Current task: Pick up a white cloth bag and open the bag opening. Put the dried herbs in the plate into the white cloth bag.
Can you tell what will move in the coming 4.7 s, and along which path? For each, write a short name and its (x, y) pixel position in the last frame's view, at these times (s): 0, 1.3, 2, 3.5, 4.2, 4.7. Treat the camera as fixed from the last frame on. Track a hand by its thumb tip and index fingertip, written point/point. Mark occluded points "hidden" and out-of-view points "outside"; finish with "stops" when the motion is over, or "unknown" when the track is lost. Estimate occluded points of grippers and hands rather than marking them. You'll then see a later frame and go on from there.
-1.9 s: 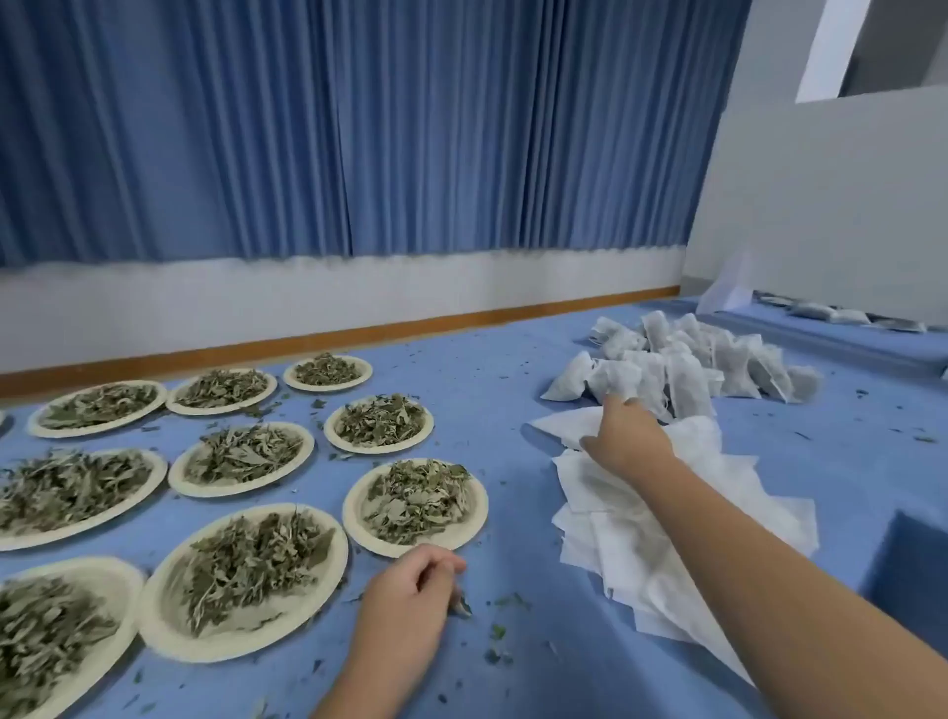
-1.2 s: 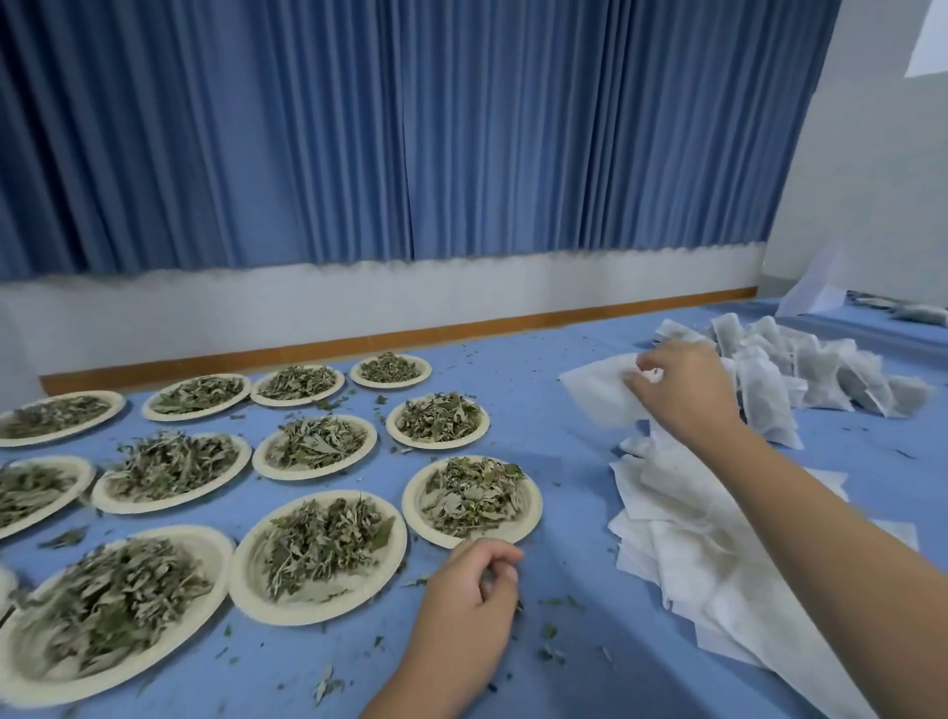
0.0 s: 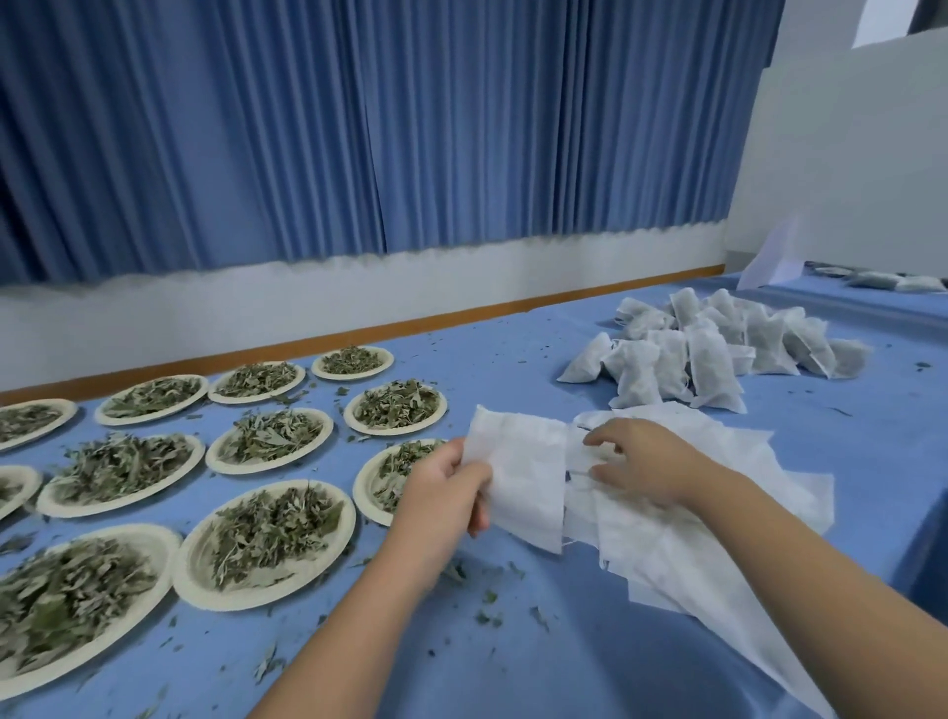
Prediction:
white cloth bag: (518, 471) (70, 667) (41, 654) (287, 533) (274, 575) (265, 540)
paper plate of dried herbs: (267, 543) (267, 543) (270, 574) (322, 699) stops
left hand: (478, 472)/(495, 470) (50, 646)/outside outside/(4, 655) (296, 539)/(272, 561) (276, 553)/(268, 554) (233, 554)/(235, 563)
right hand: (588, 470)/(580, 438) (291, 533)/(310, 554) (355, 545)/(356, 556) (310, 522)/(289, 504) (282, 534)/(282, 514) (298, 541)/(277, 515)

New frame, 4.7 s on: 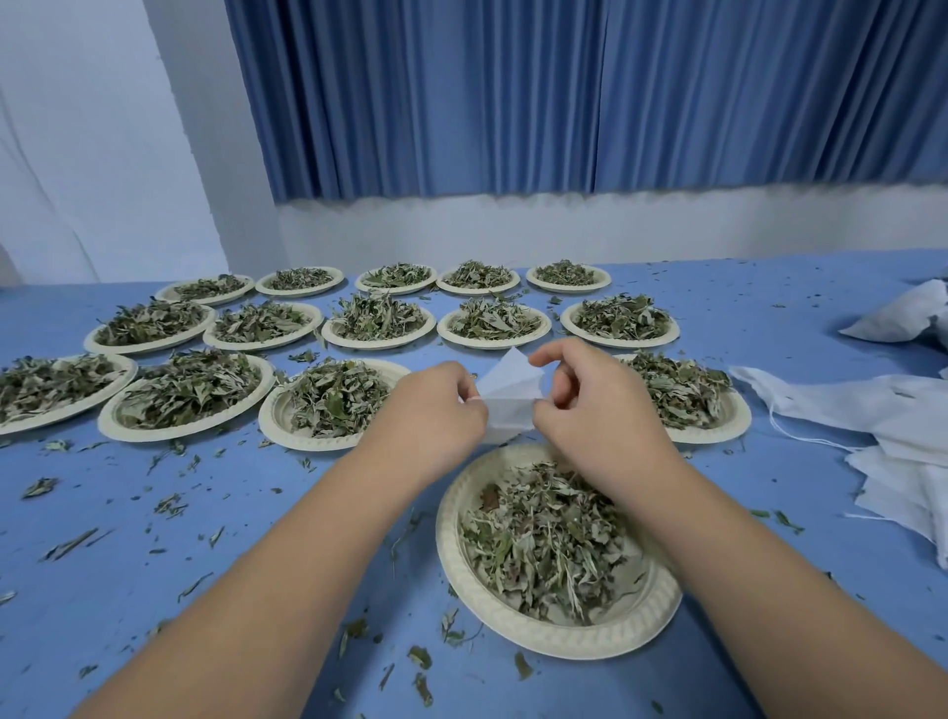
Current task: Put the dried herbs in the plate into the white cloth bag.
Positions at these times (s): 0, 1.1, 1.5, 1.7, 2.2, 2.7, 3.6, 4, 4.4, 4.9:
white cloth bag: (508, 391) (512, 403) (520, 409) (518, 405) (519, 404) (523, 397) (528, 405) (538, 408) (534, 415) (523, 407)
handful of dried herbs: (551, 486) (548, 487) (550, 481) (554, 464) (563, 416) (556, 423) (553, 413) (556, 418) (552, 416) (531, 401)
left hand: (476, 396)/(477, 405) (492, 388)/(498, 395) (495, 398)/(505, 392) (496, 392)/(502, 391) (503, 390)/(509, 384) (524, 401)/(540, 392) (525, 391)/(538, 385) (530, 397)/(550, 394) (527, 396)/(547, 396) (497, 374)/(512, 384)
right hand: (538, 402)/(527, 367) (514, 508)/(507, 466) (522, 494)/(513, 484) (524, 478)/(515, 470) (542, 423)/(536, 421) (533, 418)/(533, 407) (529, 410)/(537, 399) (534, 409)/(531, 400) (534, 411)/(534, 410) (499, 451)/(542, 357)

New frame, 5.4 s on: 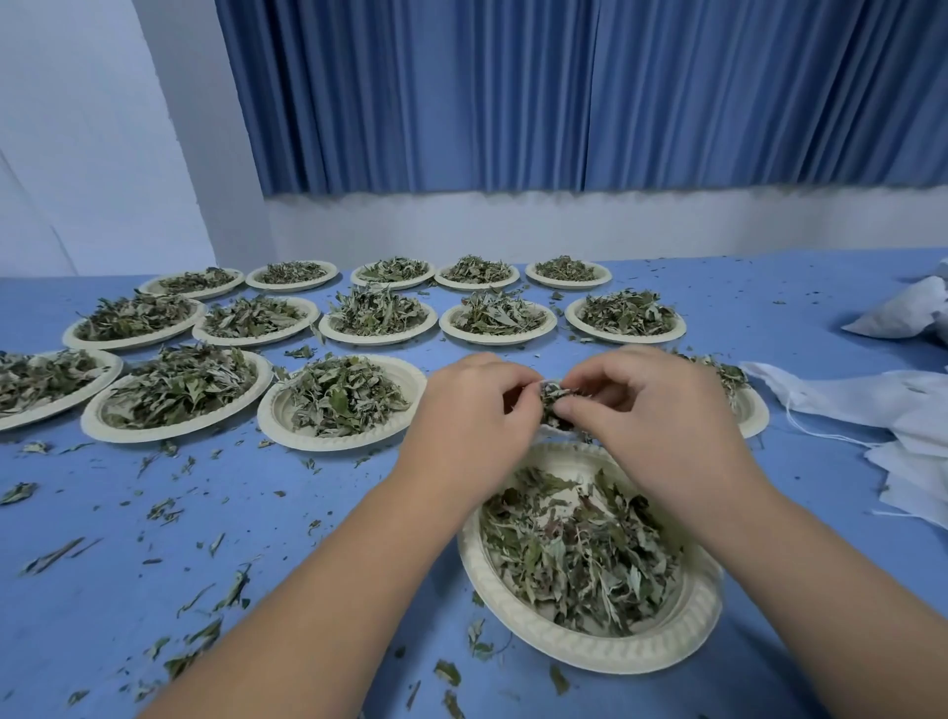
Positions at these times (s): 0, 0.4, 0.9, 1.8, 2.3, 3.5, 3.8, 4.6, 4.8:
white cloth bag: (552, 411) (554, 411) (556, 415) (575, 424) (567, 418) (559, 412) (561, 412) (585, 413) (581, 414)
handful of dried herbs: hidden hidden hidden (629, 537) (629, 537) (627, 465) (607, 428) stops
left hand: (538, 379)/(547, 375) (543, 386)/(562, 382) (545, 385)/(563, 385) (560, 393)/(574, 394) (539, 380)/(552, 379) (529, 373)/(539, 367) (542, 384)/(556, 376) (579, 393)/(593, 386) (576, 394)/(599, 392)
right hand: (552, 406)/(558, 395) (554, 411)/(560, 413) (552, 403)/(546, 408) (552, 404)/(570, 409) (563, 405)/(594, 393) (607, 453)/(597, 439) (607, 421)/(610, 423) (586, 403)/(596, 399) (577, 412)/(577, 405)

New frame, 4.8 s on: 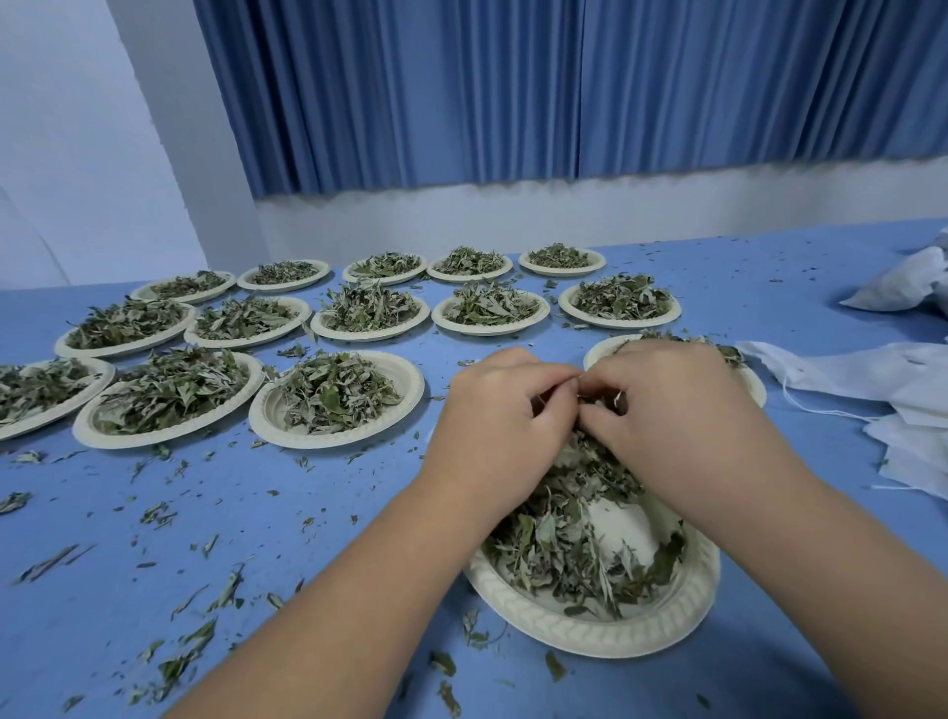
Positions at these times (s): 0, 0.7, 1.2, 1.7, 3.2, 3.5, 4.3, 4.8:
white cloth bag: (571, 399) (558, 400) (547, 396) (555, 404) (549, 400) (568, 385) (549, 401) (558, 402)
handful of dried herbs: (600, 412) (580, 411) (567, 389) (575, 386) hidden (564, 374) (547, 400) (553, 400)
left hand: (565, 379)/(589, 376) (543, 367)/(566, 363) (530, 356)/(547, 356) (536, 360)/(555, 356) (537, 361)/(559, 360) (539, 360)/(561, 358) (512, 356)/(535, 344) (525, 365)/(547, 359)
right hand: (567, 397)/(567, 390) (567, 389)/(554, 387) (540, 437)/(562, 353) (553, 409)/(554, 374) (548, 397)/(543, 391) (542, 390)/(560, 351) (544, 406)/(531, 377) (534, 397)/(551, 392)

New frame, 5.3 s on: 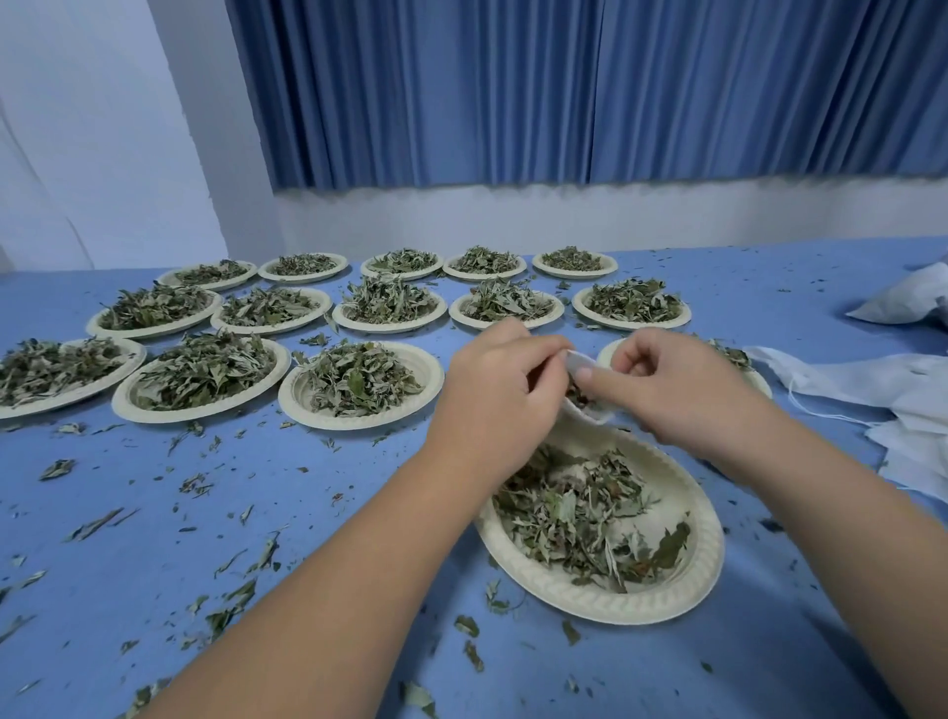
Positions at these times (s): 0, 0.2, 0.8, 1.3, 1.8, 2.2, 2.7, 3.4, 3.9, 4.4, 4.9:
white cloth bag: (587, 390) (551, 371) (544, 369) (550, 390) (562, 395) (571, 401) (580, 408) (576, 404) (581, 401) (586, 397) (599, 407)
handful of dried herbs: (578, 393) (545, 369) (536, 367) (540, 393) hidden hidden hidden hidden hidden hidden hidden
handful of dried herbs: (590, 534) (590, 534) (583, 511) (603, 482) (614, 406) (600, 396) (605, 393) (595, 399) (610, 390) (623, 384) (598, 384)
left hand: (547, 351)/(565, 347) (516, 329)/(530, 320) (506, 328)/(515, 315) (519, 349)/(527, 336) (537, 357)/(551, 345) (561, 361)/(580, 354) (571, 358)/(590, 359) (566, 356)/(584, 355) (568, 352)/(585, 350) (569, 349)/(585, 349) (582, 364)/(601, 363)
right hand: (568, 367)/(609, 383) (567, 422)/(601, 424) (527, 547)/(510, 491) (545, 511)/(538, 489) (581, 403)/(582, 395) (575, 399)/(563, 376) (578, 392)/(581, 378) (585, 387)/(571, 373) (585, 382)/(572, 364) (575, 378)/(568, 368) (580, 385)/(620, 382)

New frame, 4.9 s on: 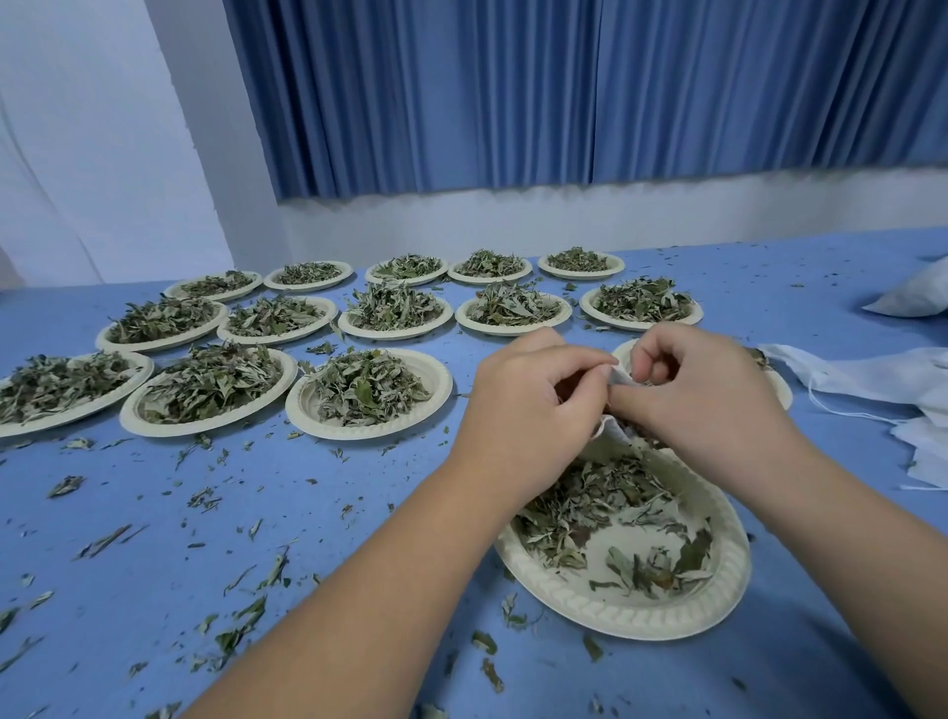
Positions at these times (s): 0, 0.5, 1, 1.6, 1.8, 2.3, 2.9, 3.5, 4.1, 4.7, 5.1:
white cloth bag: (613, 411) (588, 389) (604, 386) (618, 398) (604, 395) (610, 394) (571, 369) (565, 393) (567, 398) (574, 395) (598, 393)
handful of dried herbs: (612, 388) (589, 389) (598, 380) (615, 385) (601, 392) (602, 392) (562, 369) (556, 398) (560, 403) hidden hidden
handful of dried herbs: hidden hidden hidden hidden (616, 487) (616, 487) (609, 473) (608, 476) (615, 474) (618, 415) (626, 410)
left hand: (595, 367)/(615, 366) (556, 342)/(577, 337) (574, 346)/(595, 341) (591, 358)/(617, 353) (578, 346)/(602, 342) (579, 349)/(603, 343) (536, 335)/(543, 322) (542, 344)/(550, 330) (546, 349)/(556, 337) (559, 355)/(570, 346) (585, 367)/(599, 366)
right hand: (593, 389)/(635, 385) (579, 469)/(608, 379) (585, 396)/(596, 347) (591, 400)/(591, 383) (603, 378)/(594, 381) (596, 369)/(620, 389) (554, 488)/(563, 449) (561, 494)/(568, 446) (575, 472)/(568, 462) (586, 412)/(582, 414) (600, 397)/(587, 387)

